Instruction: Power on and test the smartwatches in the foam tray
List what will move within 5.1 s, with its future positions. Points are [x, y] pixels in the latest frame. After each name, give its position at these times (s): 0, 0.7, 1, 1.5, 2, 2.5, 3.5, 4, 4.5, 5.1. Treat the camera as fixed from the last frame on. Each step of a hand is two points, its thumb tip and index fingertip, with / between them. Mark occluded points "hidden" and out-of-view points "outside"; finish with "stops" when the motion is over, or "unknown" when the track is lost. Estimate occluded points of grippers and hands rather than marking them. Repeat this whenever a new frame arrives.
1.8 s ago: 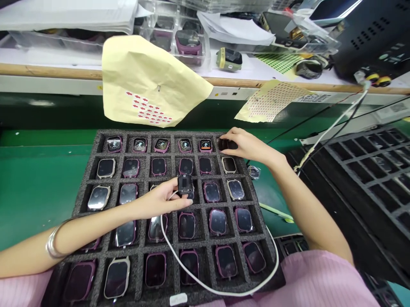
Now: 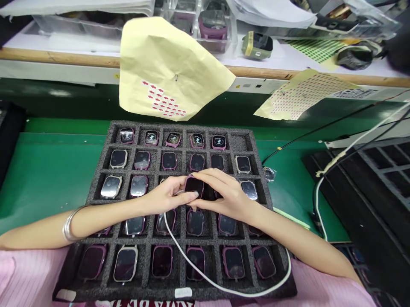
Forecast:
black charging dock with white cable: [190, 189] [191, 191] [191, 191] [192, 187] [191, 189] [201, 176] [193, 180] [191, 187] stops
purple smartwatch: [194, 188] [194, 190] [194, 190] [196, 185] [193, 188] [247, 145] [242, 143] stops
cream smartwatch: [243, 164] [243, 164] [243, 164] [243, 164] [243, 164] [243, 164] [204, 183] [195, 185] stops
left hand: [204, 195]/[197, 196] [198, 198]/[195, 201] [196, 197]/[198, 207] [201, 194]/[194, 196] [200, 194]/[195, 195] [200, 187]/[198, 189] [203, 204]/[206, 183] [203, 193]/[193, 200] [204, 198]/[191, 197] [202, 196]/[192, 196]
right hand: [191, 202]/[191, 176] [202, 201]/[192, 178] [202, 194]/[192, 178] [193, 198]/[191, 174] [192, 197]/[190, 177] [239, 154]/[241, 137] [208, 194]/[205, 174] [194, 194]/[189, 177] [192, 199]/[190, 179] [191, 201]/[190, 178]

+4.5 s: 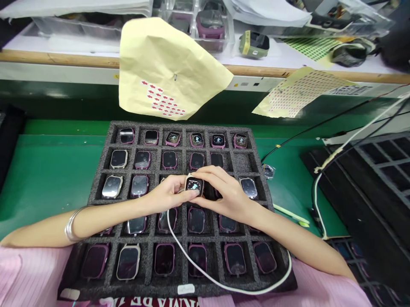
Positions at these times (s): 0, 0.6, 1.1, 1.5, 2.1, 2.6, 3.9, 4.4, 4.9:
black charging dock with white cable: [191, 188] [191, 187] [192, 189] [194, 181] [196, 181] [189, 181] [189, 186] [189, 195] [191, 188]
cream smartwatch: [194, 186] [194, 186] [194, 188] [240, 166] [241, 164] stops
purple smartwatch: [217, 160] [217, 160] [217, 160] [217, 160] [219, 161] [197, 179] [193, 185] [193, 194] [195, 188]
left hand: [204, 195]/[192, 195] [203, 193]/[192, 194] [200, 193]/[196, 196] [204, 199]/[202, 189] [204, 202]/[202, 191] [203, 191]/[200, 186] [201, 192]/[198, 189] [196, 203]/[199, 207] [201, 197]/[202, 193]
right hand: [192, 197]/[191, 177] [192, 199]/[190, 176] [192, 199]/[190, 176] [229, 176]/[232, 156] [220, 168]/[221, 155] [198, 187]/[195, 173] [192, 195]/[190, 174] [201, 199]/[192, 184] [193, 200]/[189, 173]

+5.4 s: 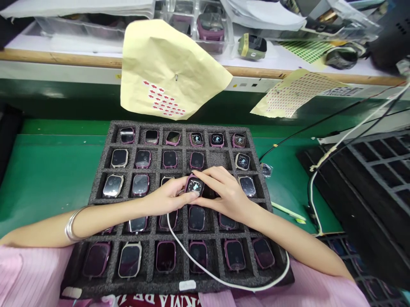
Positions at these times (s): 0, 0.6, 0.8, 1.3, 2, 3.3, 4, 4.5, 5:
left hand: [200, 194]/[197, 193] [201, 192]/[204, 185] [202, 191]/[205, 187] [198, 202]/[202, 201] [200, 193]/[204, 185] [196, 191]/[190, 192] stops
right hand: [191, 200]/[191, 173] [192, 195]/[192, 170] [195, 198]/[191, 173] [200, 202]/[194, 182] [193, 197]/[192, 175] [188, 193]/[185, 175] [189, 194]/[186, 175] stops

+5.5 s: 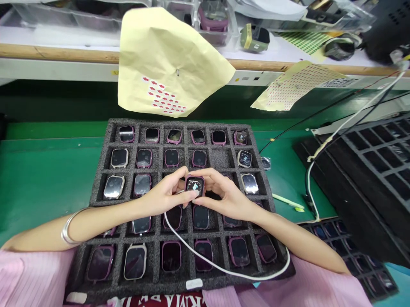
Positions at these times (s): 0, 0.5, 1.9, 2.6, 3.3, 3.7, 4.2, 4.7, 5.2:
black charging dock with white cable: [192, 188] [190, 187] [180, 183] [175, 186] [175, 189] [176, 190] [176, 185] [168, 182] [162, 183]
purple smartwatch: [195, 186] [194, 186] [224, 155] stops
purple smartwatch: [199, 159] [199, 159] [194, 186] [178, 185] [178, 188] [178, 189] [185, 184] [187, 172] [188, 161]
left hand: [200, 192]/[189, 186] [199, 191]/[188, 186] [192, 210]/[193, 189] [188, 191]/[183, 191] [187, 193]/[184, 192] [187, 194]/[184, 192] [188, 201]/[190, 189] [173, 201]/[174, 192] [168, 201]/[171, 192]
right hand: [195, 201]/[190, 176] [194, 199]/[188, 174] [189, 190]/[187, 170] [178, 197]/[173, 176] [177, 198]/[175, 177] [177, 199]/[176, 178] [185, 190]/[183, 170] [177, 162]/[174, 146] [172, 163]/[170, 148]

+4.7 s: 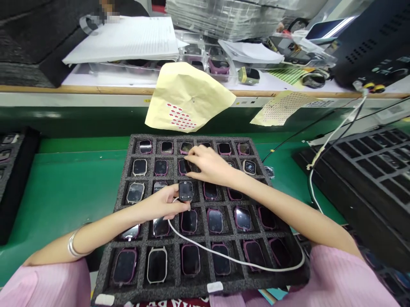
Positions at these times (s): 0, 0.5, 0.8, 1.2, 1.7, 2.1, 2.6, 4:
black charging dock with white cable: [186, 190] [180, 190] [175, 192] [175, 192] [174, 193] [175, 194] [176, 194] [162, 191]
purple smartwatch: [203, 179] [203, 170] [204, 165] stops
purple smartwatch: [184, 166] [186, 165] [182, 190] [179, 191] [178, 193] [178, 194] [179, 194] [189, 164]
left hand: [193, 206]/[191, 200] [188, 206]/[188, 199] [189, 208]/[188, 197] [184, 195]/[181, 196] [186, 200]/[179, 201] [186, 201]/[179, 202] [186, 201]/[180, 202] [170, 205]/[173, 198]
right hand: [189, 173]/[187, 159] [185, 174]/[183, 160] [181, 198]/[178, 181] [178, 197]/[171, 184] [176, 202]/[172, 185] [177, 201]/[173, 186] [176, 201]/[174, 186] [183, 171]/[181, 157]

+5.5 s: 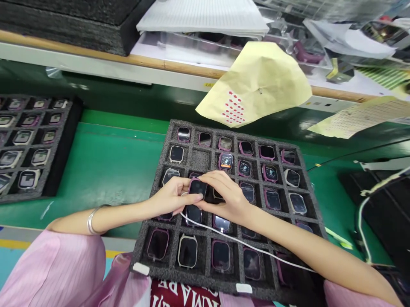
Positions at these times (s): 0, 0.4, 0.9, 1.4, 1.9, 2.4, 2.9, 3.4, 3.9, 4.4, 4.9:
black charging dock with white cable: [194, 189] [195, 190] [196, 184] [181, 192] [177, 194] [174, 196] [175, 197] [182, 210] [178, 211] [172, 212] [174, 218]
purple smartwatch: [198, 188] [198, 189] [209, 180] [204, 168] [200, 159] stops
cream smartwatch: [176, 154] [176, 154] [176, 154] [177, 153] [182, 194] [177, 194] [177, 196] [179, 154] [174, 157] stops
cream smartwatch: [170, 177] [170, 177] [170, 177] [170, 177] [170, 177] [170, 177] [170, 177] [170, 177] [168, 176] [177, 212] [176, 217]
left hand: [206, 196]/[202, 196] [208, 197]/[199, 197] [210, 202]/[206, 191] [189, 209]/[187, 201] [189, 216]/[187, 200] [186, 201]/[184, 197] [187, 204]/[185, 198] [190, 233]/[187, 219] [185, 233]/[184, 223] [187, 230]/[186, 214] [185, 224]/[182, 220]
right hand: [197, 199]/[195, 180] [197, 201]/[197, 178] [206, 185]/[207, 167] [179, 160]/[180, 149] [185, 199]/[179, 183] [181, 202]/[175, 187] [179, 205]/[175, 189] [179, 162]/[181, 149] [165, 184]/[173, 174] [180, 223]/[170, 204] [177, 228]/[170, 207]

